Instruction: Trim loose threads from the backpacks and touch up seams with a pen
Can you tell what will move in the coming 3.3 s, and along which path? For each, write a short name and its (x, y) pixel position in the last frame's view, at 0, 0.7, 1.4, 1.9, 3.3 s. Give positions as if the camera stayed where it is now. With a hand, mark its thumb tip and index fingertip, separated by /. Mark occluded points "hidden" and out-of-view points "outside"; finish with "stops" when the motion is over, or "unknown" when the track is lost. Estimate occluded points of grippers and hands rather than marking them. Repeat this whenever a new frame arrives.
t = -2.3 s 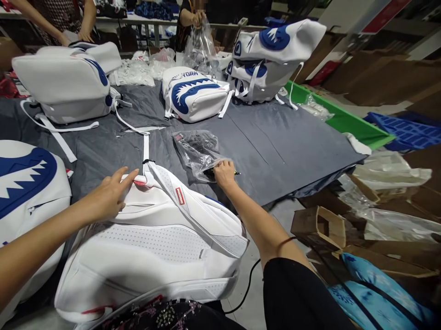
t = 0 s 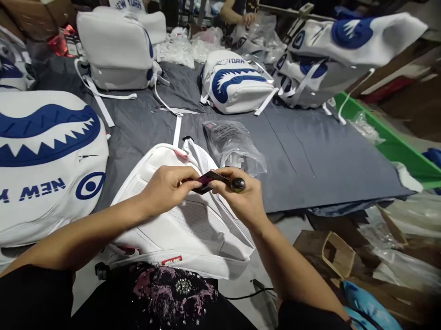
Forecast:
white shark-print backpack: (183, 218) (175, 213) (174, 205) (185, 211) outside
green pen with black ends: (237, 184) (213, 169) (175, 175) (197, 181) (209, 161)
small black card: (207, 182) (190, 163) (167, 173) hidden hidden
left hand: (198, 182)/(202, 182) (160, 184)/(164, 170) (151, 181)/(142, 153) (151, 186)/(146, 173) (103, 57)/(93, 35)
right hand: (209, 181)/(211, 180) (196, 165)/(192, 162) (173, 175)/(165, 175) (204, 176)/(199, 180) (196, 163)/(192, 160)

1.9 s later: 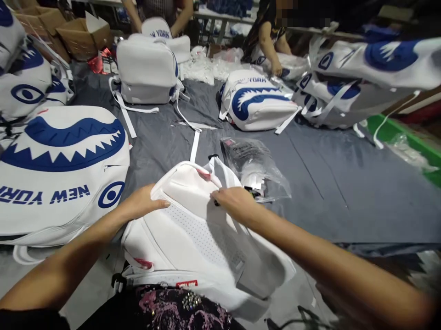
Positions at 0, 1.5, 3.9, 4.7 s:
white shark-print backpack: (203, 234) (128, 2) (134, 18) (134, 18)
white shark-print backpack: (62, 167) (62, 167) (147, 208) (148, 223)
green pen with black ends: (216, 201) (230, 180) (185, 224) (190, 228)
left hand: (169, 203)/(164, 187) (137, 79)/(131, 61) unknown
right hand: (224, 197)/(217, 200) (215, 182)/(210, 177) (186, 221)/(196, 200) (195, 221)/(198, 201)

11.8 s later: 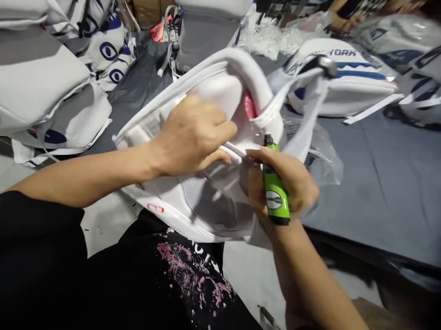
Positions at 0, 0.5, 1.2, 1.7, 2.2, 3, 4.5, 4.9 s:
white shark-print backpack: (207, 156) (210, 184) (215, 184) (208, 181) (209, 179) (207, 176) stops
green pen with black ends: (275, 183) (231, 176) (240, 176) (234, 175) (234, 170) (236, 172) (233, 167) (234, 167)
left hand: (234, 157)/(219, 145) (219, 149)/(239, 113) (224, 157)/(252, 133) (218, 159)/(249, 135) (224, 154)/(249, 135) (229, 148)/(250, 143) (229, 154)/(248, 132) (227, 153)/(249, 132)
right hand: (246, 169)/(249, 153) (219, 172)/(220, 162) (229, 173)/(230, 164) (225, 171)/(220, 166) (228, 171)/(221, 168) (228, 171)/(224, 166) (226, 167)/(222, 166) (226, 167)/(220, 164)

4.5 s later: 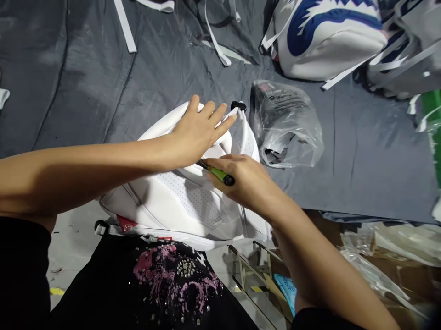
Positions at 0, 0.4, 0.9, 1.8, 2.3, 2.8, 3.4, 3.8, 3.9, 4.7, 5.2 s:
white shark-print backpack: (186, 183) (184, 184) (184, 185) (192, 193) (201, 197) (207, 201) (205, 195) (208, 192) (209, 192) (212, 188) (212, 188)
green pen with black ends: (218, 173) (220, 175) (216, 175) (216, 175) (204, 170) (206, 179) (196, 166) (193, 165) (190, 165) (194, 162) (190, 160)
left hand: (212, 151)/(237, 118) (209, 150)/(239, 118) (206, 150)/(237, 118) (200, 153)/(234, 120) (186, 151)/(225, 114) (173, 147)/(231, 100) (175, 142)/(224, 104) (174, 136)/(221, 104) stops
right hand: (210, 175)/(204, 170) (210, 175)/(202, 169) (211, 176)/(204, 172) (206, 174)/(197, 165) (196, 171)/(188, 157) (200, 179)/(190, 167) (189, 166)/(180, 152) (185, 163)/(178, 152) (185, 162)/(178, 152) (193, 165)/(183, 153) (195, 167)/(179, 160)

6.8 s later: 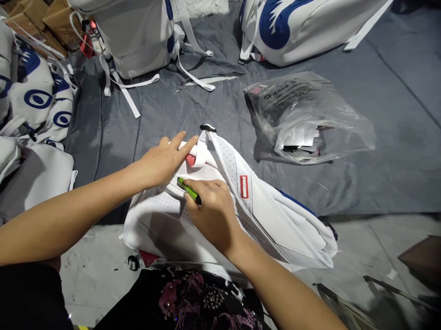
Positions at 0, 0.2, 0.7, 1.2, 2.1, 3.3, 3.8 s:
white shark-print backpack: (217, 215) (217, 213) (206, 213) (195, 214) (198, 219) (200, 228) (194, 225)
green pen with black ends: (189, 191) (187, 190) (183, 189) (370, 164) (324, 144) (230, 175) hidden
small black card: hidden hidden hidden hidden (298, 146) (196, 177) (186, 189)
left hand: (170, 168)/(196, 138) (170, 167)/(195, 139) (171, 166)/(192, 140) (169, 166)/(193, 139) (167, 166)/(191, 139) (171, 200)/(176, 193) (161, 204)/(152, 182)
right hand: (186, 191)/(178, 182) (183, 192)/(175, 184) (179, 193)/(171, 184) (332, 151)/(323, 140) (325, 143)/(312, 138) (213, 172)/(206, 174) (191, 189)/(189, 193)

